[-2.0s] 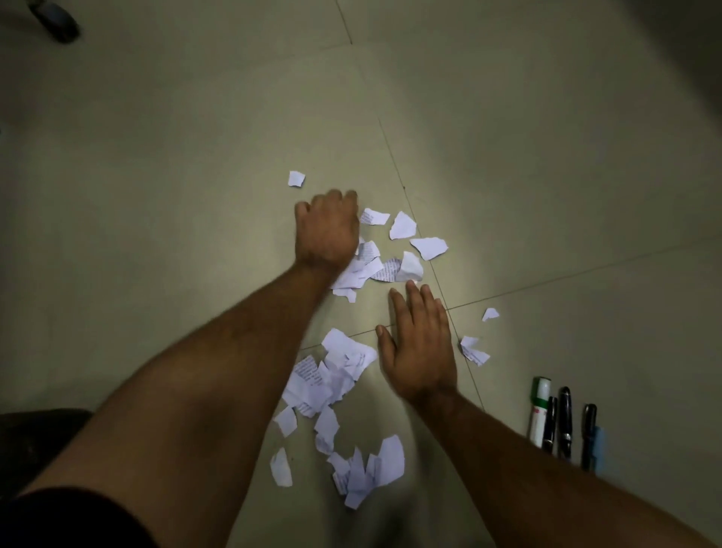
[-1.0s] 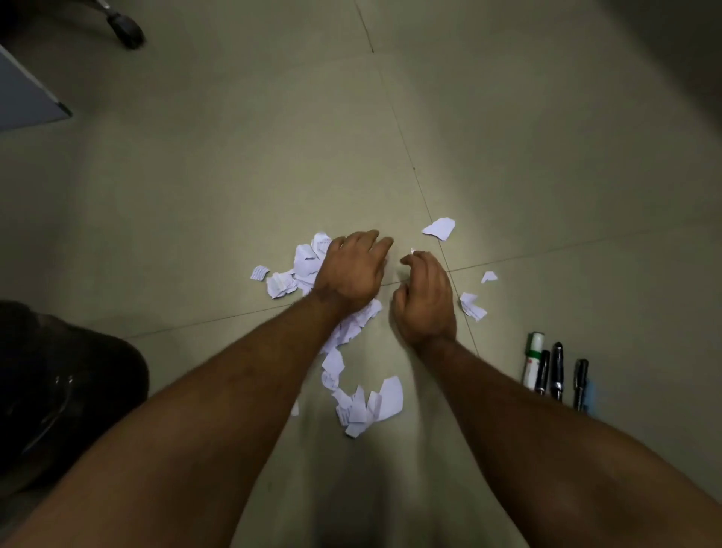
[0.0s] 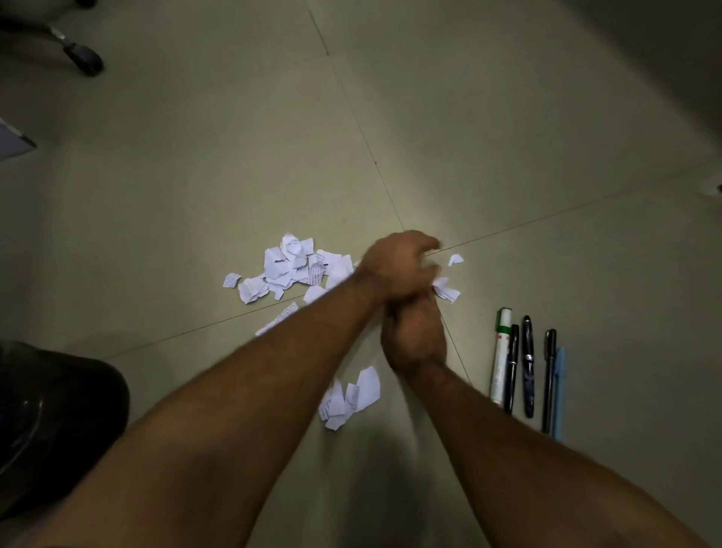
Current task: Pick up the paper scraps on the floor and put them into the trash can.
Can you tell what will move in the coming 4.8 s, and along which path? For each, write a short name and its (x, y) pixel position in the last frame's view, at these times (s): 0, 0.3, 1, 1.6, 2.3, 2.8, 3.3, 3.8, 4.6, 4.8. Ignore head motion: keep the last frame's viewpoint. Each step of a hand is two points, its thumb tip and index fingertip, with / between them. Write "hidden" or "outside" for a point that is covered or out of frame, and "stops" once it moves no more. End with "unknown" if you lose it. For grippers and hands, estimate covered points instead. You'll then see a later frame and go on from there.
bunch of white paper scraps: (296, 269) (296, 269) (288, 275) (325, 318) (298, 344) (273, 354) (249, 351) outside outside outside
left hand: (435, 264)/(437, 245) (426, 273)/(427, 262) (361, 292)/(363, 275) (332, 347)/(317, 293) (276, 346)/(287, 336) (247, 351)/(246, 343) (213, 358)/(215, 355) outside outside (127, 338)/(128, 311)
right hand: (392, 320)/(395, 298) (392, 306)/(394, 285) (386, 305)/(390, 285) (346, 324)/(363, 294) (312, 351)/(312, 328) (274, 371)/(270, 314) (276, 359)/(276, 357) outside outside (146, 318)/(151, 297)

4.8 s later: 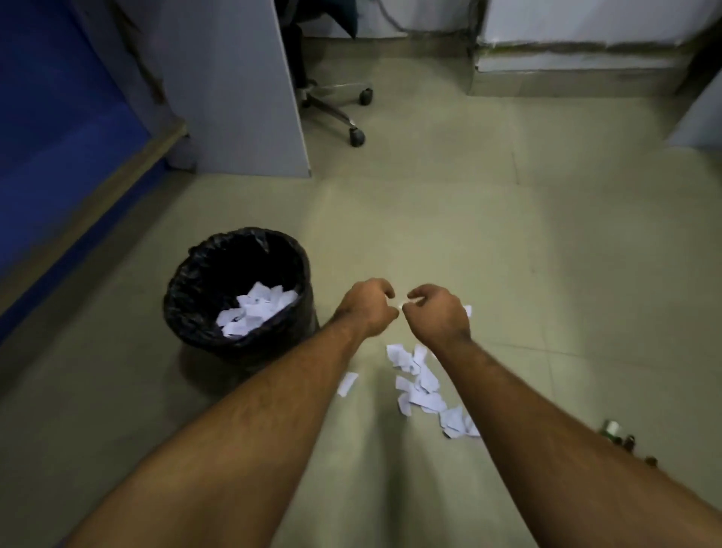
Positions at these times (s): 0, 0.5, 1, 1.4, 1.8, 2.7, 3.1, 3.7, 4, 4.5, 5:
bunch of white paper scraps: (423, 395) (440, 397) (450, 404) (455, 420) (414, 326) (264, 234) hidden hidden hidden hidden hidden
bunch of white paper scraps: (450, 306) (450, 306) (450, 306) (450, 306) (450, 306) (450, 306) (450, 306) (450, 306) (446, 326) (452, 345) (440, 377)
left hand: (395, 312)/(393, 298) (434, 440)/(427, 383) (440, 417)/(442, 402) (428, 416)/(426, 407) (384, 315)/(391, 313) (272, 253)/(286, 248) (388, 352)/(381, 337) (415, 351)/(416, 338) (434, 307)/(430, 292) (458, 331)/(454, 335) (440, 375)/(434, 350)
right hand: (412, 306)/(409, 296) (432, 426)/(454, 396) (454, 433)/(453, 425) (466, 416)/(456, 408) (411, 314)/(405, 306) (299, 238)/(291, 231) (413, 345)/(416, 325) (430, 361)/(463, 339) (430, 348)/(471, 328) (437, 349)/(477, 326) (439, 383)/(444, 352)

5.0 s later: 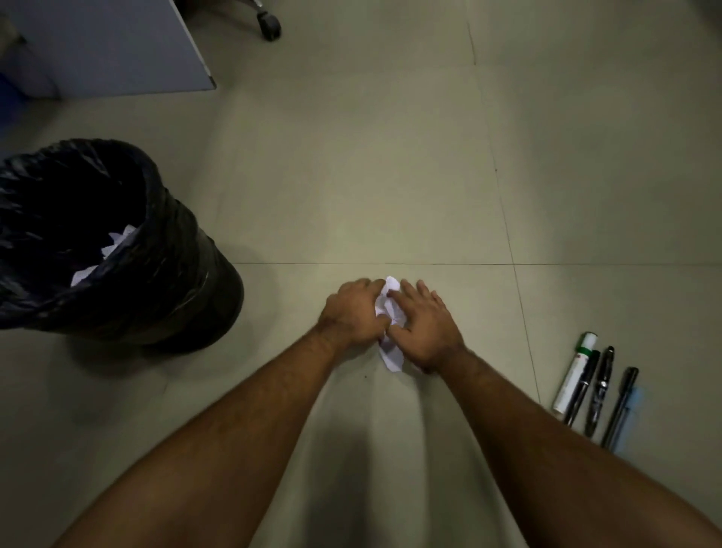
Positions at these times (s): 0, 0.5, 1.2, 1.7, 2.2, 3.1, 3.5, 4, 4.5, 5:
bunch of white paper scraps: (389, 316) (390, 335) (365, 316) (68, 141) hidden hidden hidden hidden hidden hidden
few small white paper scraps: hidden hidden hidden hidden hidden (386, 322) (393, 339) (416, 329) (398, 344) (380, 345)
left hand: (388, 314)/(382, 285) (385, 345)/(381, 330) (338, 312)/(347, 312) (43, 145)/(60, 153) (48, 186)/(77, 167) (361, 341)/(367, 310) (386, 338)/(379, 331) (417, 340)/(416, 330) (373, 370)/(378, 352) (369, 356)/(364, 340)
right hand: (386, 323)/(392, 286) (389, 354)/(395, 333) (382, 311)/(376, 317) (91, 154)/(100, 168) (96, 183)/(95, 164) (389, 314)/(403, 281) (409, 310)/(406, 314) (420, 317)/(410, 322) (400, 384)/(400, 334) (388, 352)/(386, 341)

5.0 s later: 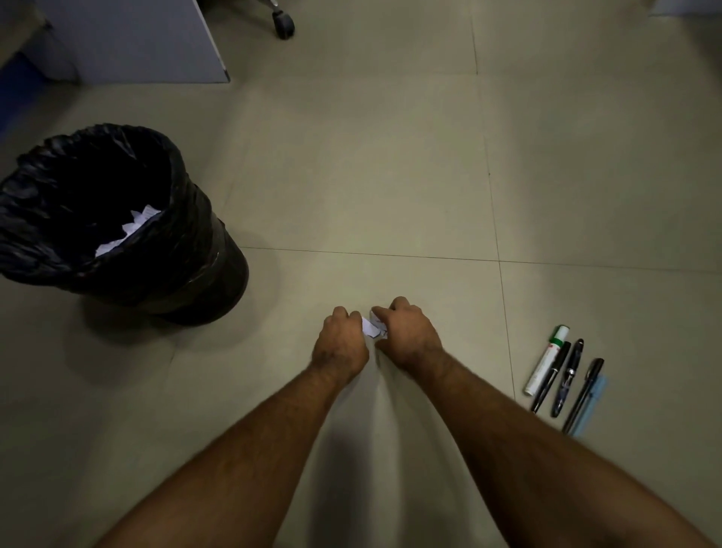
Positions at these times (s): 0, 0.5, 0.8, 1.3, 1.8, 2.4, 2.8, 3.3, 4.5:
few small white paper scraps: (373, 327) (363, 343) (375, 336) (395, 341) (401, 337) (403, 334) (377, 310) (103, 149) hidden
trash can with black liner: (121, 226) (121, 226) (121, 226) (121, 226) (121, 226) (121, 226) (121, 226) (121, 226) (41, 225)
left hand: (362, 337)/(359, 322) (361, 335)/(343, 313) (360, 343)/(348, 338) (380, 349)/(375, 353) (385, 335)/(381, 342) (381, 332)/(381, 335) (357, 306)/(356, 324) (51, 129)/(75, 151) outside
right hand: (379, 333)/(379, 324) (375, 332)/(371, 327) (391, 328)/(385, 327) (409, 335)/(409, 331) (408, 338)/(407, 334) (402, 339)/(403, 336) (381, 317)/(383, 311) (119, 164)/(112, 154) (30, 264)/(49, 217)

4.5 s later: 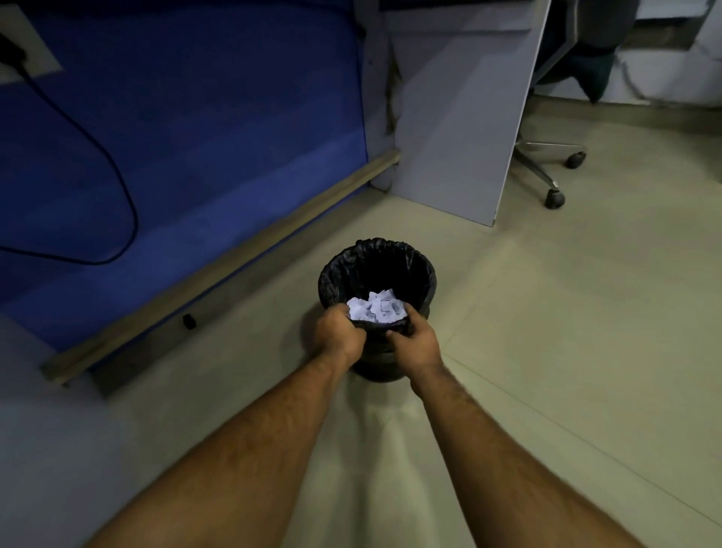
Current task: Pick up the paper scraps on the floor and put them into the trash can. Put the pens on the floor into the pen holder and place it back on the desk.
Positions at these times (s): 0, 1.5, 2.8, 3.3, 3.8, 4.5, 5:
left hand: (357, 332)/(355, 317) outside outside unknown
right hand: (386, 339)/(397, 309) outside outside unknown

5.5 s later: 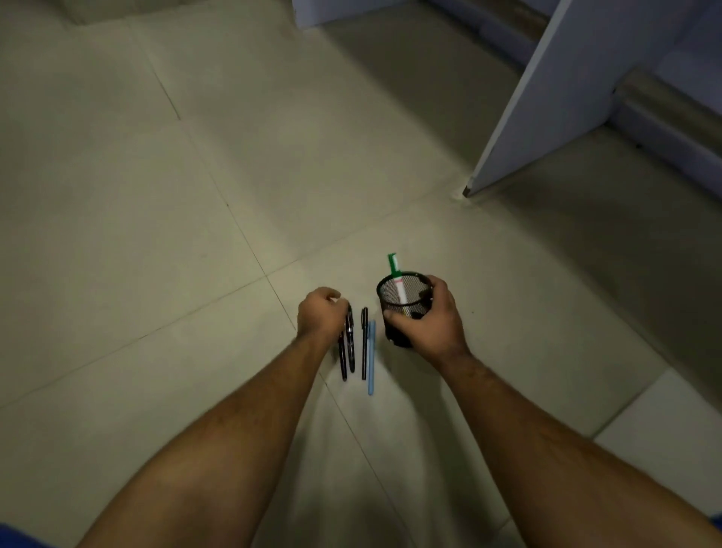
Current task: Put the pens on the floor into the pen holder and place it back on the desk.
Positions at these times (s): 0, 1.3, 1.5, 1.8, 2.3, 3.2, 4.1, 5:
black mesh pen holder: (404, 305) (394, 306) (403, 300) (413, 312) (419, 308) (432, 313) (428, 311) (441, 312)
slim black pen: (342, 351) (369, 258) (384, 283) (425, 282) stops
glossy patterned black pen: (350, 338) (350, 338) (350, 338) (352, 332) (367, 262) (435, 288) stops
black capped pen: (364, 343) (364, 343) (364, 343) (364, 343) (364, 343) (368, 338) (381, 276) (421, 297)
left hand: (342, 300)/(340, 294) (363, 247)/(353, 237) (379, 279)/(375, 270) (357, 313)/(344, 311) (370, 251)/(359, 247) (364, 321)/(360, 323) (384, 260)/(380, 259) (387, 338)/(373, 332)
right hand: (387, 312)/(420, 277) (376, 314)/(405, 279) (382, 308)/(414, 274) (395, 320)/(426, 287) (398, 310)/(435, 284) (413, 316)/(451, 290) (408, 312)/(446, 288) (419, 313)/(457, 290)

